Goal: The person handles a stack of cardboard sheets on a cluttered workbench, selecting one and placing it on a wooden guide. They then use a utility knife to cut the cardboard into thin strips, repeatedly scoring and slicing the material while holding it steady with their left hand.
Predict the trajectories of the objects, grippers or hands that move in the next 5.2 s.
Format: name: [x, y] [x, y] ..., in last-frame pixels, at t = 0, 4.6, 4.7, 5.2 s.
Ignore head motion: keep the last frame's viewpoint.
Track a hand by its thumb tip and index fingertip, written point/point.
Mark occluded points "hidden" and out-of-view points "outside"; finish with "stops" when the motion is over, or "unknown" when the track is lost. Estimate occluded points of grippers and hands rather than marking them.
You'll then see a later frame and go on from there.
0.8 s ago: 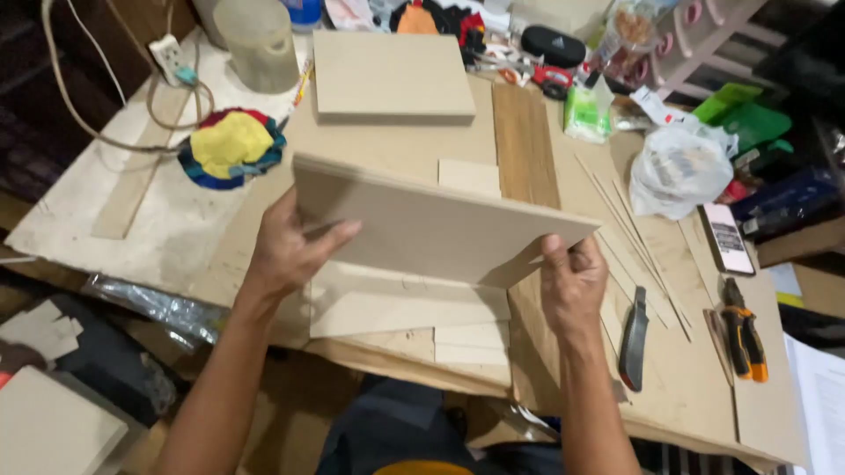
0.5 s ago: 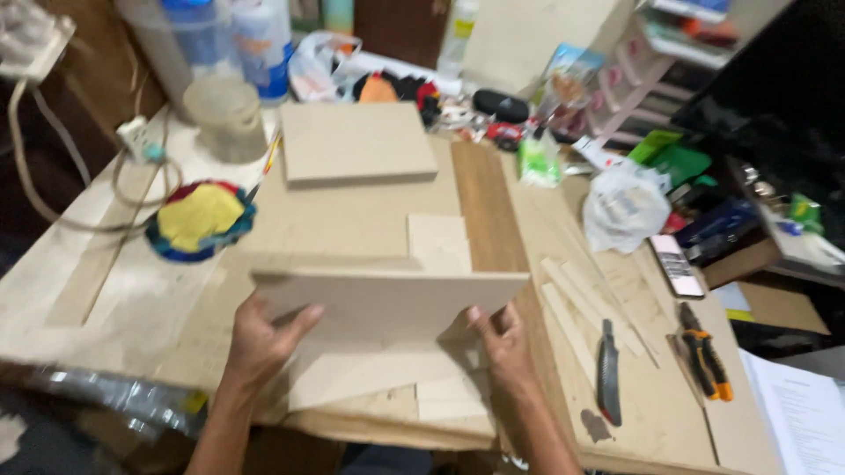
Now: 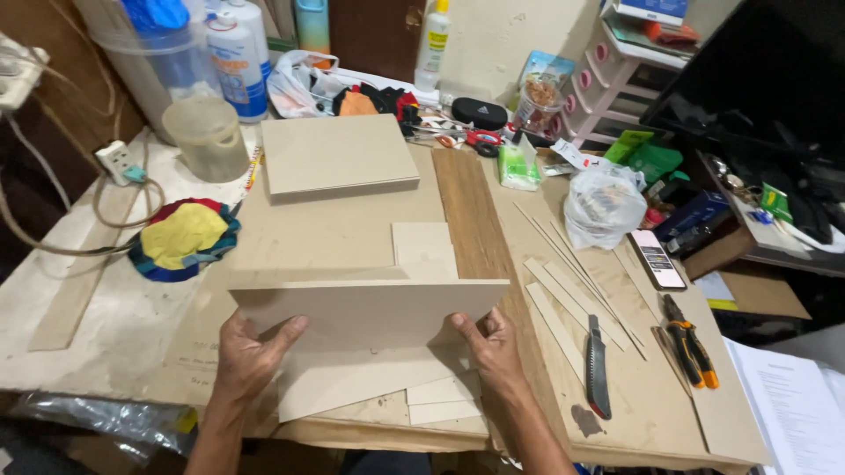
thin stack of cardboard sheets marked SAMPLE: [370, 314] [278, 323] [259, 317] [279, 312]
right hand: [457, 317]/[459, 308] [385, 312]/[389, 316] stops

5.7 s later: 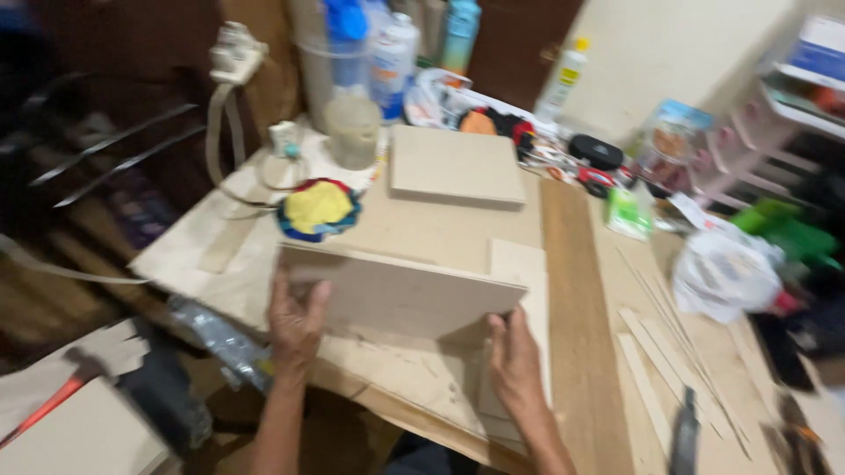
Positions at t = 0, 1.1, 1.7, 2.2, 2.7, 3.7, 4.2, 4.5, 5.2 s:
thin stack of cardboard sheets marked SAMPLE: [396, 298] [431, 331] [454, 350] [433, 369] [416, 380] [378, 283] [381, 283] [387, 302] [378, 288]
left hand: [323, 284]/[293, 259] [332, 315]/[294, 272] [356, 344]/[316, 299] [342, 355]/[302, 315] [331, 358]/[290, 316] [307, 264]/[298, 236] [314, 276]/[271, 234] [320, 295]/[276, 248] [312, 285]/[294, 247]
right hand: [496, 320]/[493, 319] [525, 339]/[532, 366] [527, 349]/[529, 364] [547, 387]/[553, 405] [539, 403]/[539, 418] [472, 299]/[478, 312] [476, 299]/[482, 293] [488, 314]/[491, 294] [469, 310]/[488, 323]

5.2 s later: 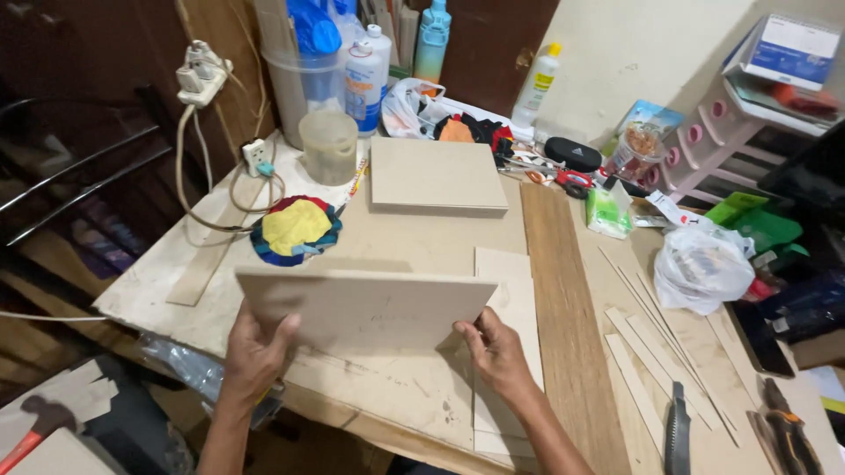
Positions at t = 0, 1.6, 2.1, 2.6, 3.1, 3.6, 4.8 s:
thin stack of cardboard sheets marked SAMPLE: [367, 311] [493, 329] [524, 439] [531, 442] [489, 431] [496, 415] [533, 373]
left hand: [298, 315]/[276, 274] [396, 309]/[377, 243] [436, 408]/[421, 335] [435, 407]/[425, 338] [445, 363]/[442, 328] [480, 337]/[478, 314] [538, 310]/[536, 282]
right hand: [461, 326]/[482, 339] [583, 389]/[596, 407] unknown

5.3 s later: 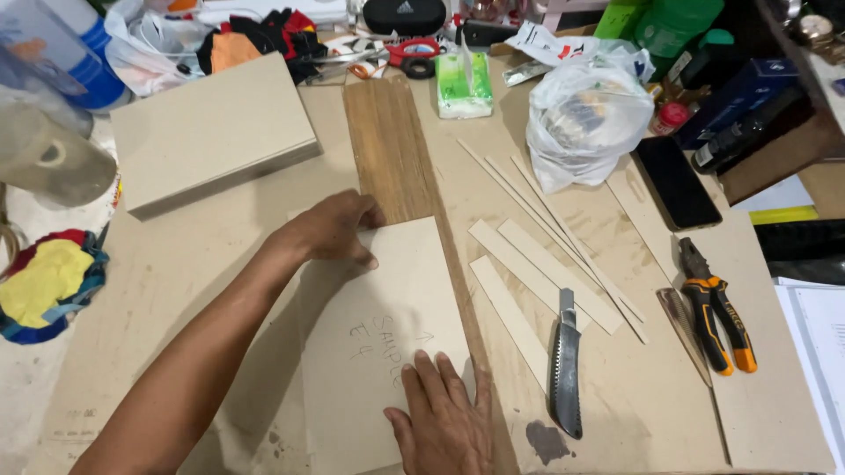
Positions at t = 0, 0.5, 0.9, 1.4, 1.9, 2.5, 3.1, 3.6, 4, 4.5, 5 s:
thin stack of cardboard sheets marked SAMPLE: [383, 350] [393, 351] [389, 350] [393, 350] [379, 326] [376, 318] stops
black and gray utility knife: [565, 365] [565, 365] [570, 355] [596, 377] [475, 287] [461, 258] [464, 251] [459, 251] [459, 252] [457, 252] [461, 261]
left hand: [373, 268]/[377, 235] [442, 369]/[415, 254] [444, 394]/[422, 250] [444, 391]/[421, 248] [443, 387]/[422, 251] [442, 382]/[424, 252] stops
right hand: [389, 413]/[407, 374] [521, 388]/[531, 358] [563, 383]/[594, 340] [593, 408]/[609, 367] [479, 310]/[486, 272] [465, 277]/[468, 241] [467, 269]/[472, 234] [464, 273]/[469, 240] [462, 273]/[467, 240] [458, 272]/[463, 239] [464, 278]/[466, 243]

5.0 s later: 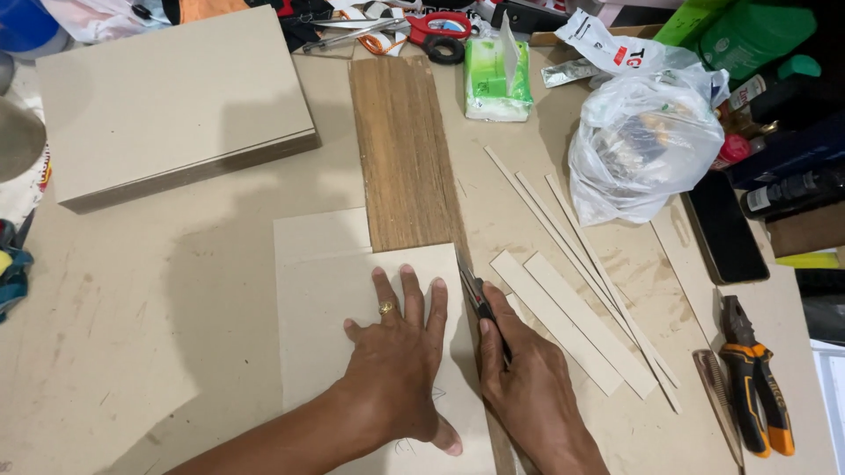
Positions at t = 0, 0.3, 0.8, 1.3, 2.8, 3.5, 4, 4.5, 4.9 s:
thin stack of cardboard sheets marked SAMPLE: [379, 369] [379, 372] [379, 373] [379, 383] [386, 397] [387, 394] [384, 389] [380, 380] [380, 377]
black and gray utility knife: [483, 306] [484, 314] [490, 349] [497, 396] outside outside [481, 312] [476, 299] [475, 299]
left hand: [456, 457]/[442, 286] [459, 458]/[442, 285] [462, 460]/[440, 285] [461, 469]/[443, 285] [470, 469]/[442, 285] [464, 460]/[440, 278] [463, 472]/[442, 285] [463, 465]/[443, 285] [462, 458]/[444, 281]
right hand: [486, 329]/[490, 283] [488, 340]/[491, 293] [494, 375]/[498, 325] [502, 431]/[508, 377] outside outside [482, 333]/[490, 289] [478, 322]/[486, 279] [477, 322]/[485, 279]

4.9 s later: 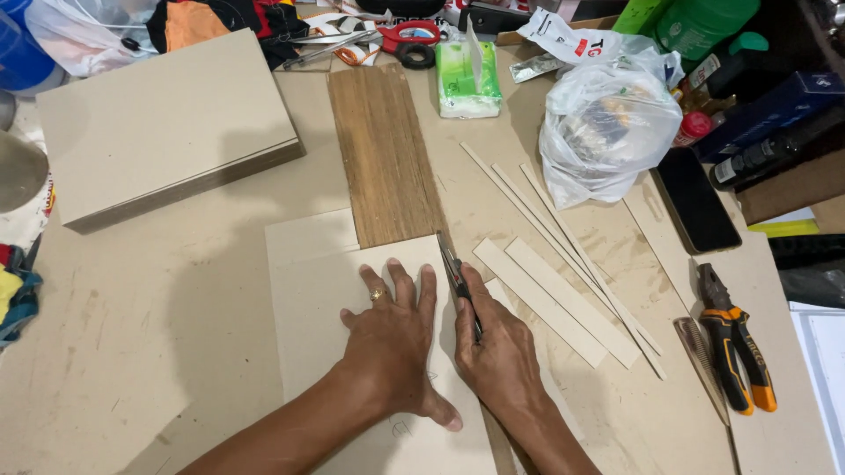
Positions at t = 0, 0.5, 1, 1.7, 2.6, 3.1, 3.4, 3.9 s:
thin stack of cardboard sheets marked SAMPLE: [372, 364] [373, 366] [374, 368] [373, 378] [383, 381] [376, 375] [380, 375] [383, 392]
black and gray utility knife: [459, 285] [463, 281] [469, 297] [481, 355] outside outside outside [503, 368]
right hand: [463, 306]/[467, 266] [466, 300]/[468, 257] [473, 317]/[473, 270] [484, 378]/[487, 327] outside outside outside [507, 395]/[515, 349]

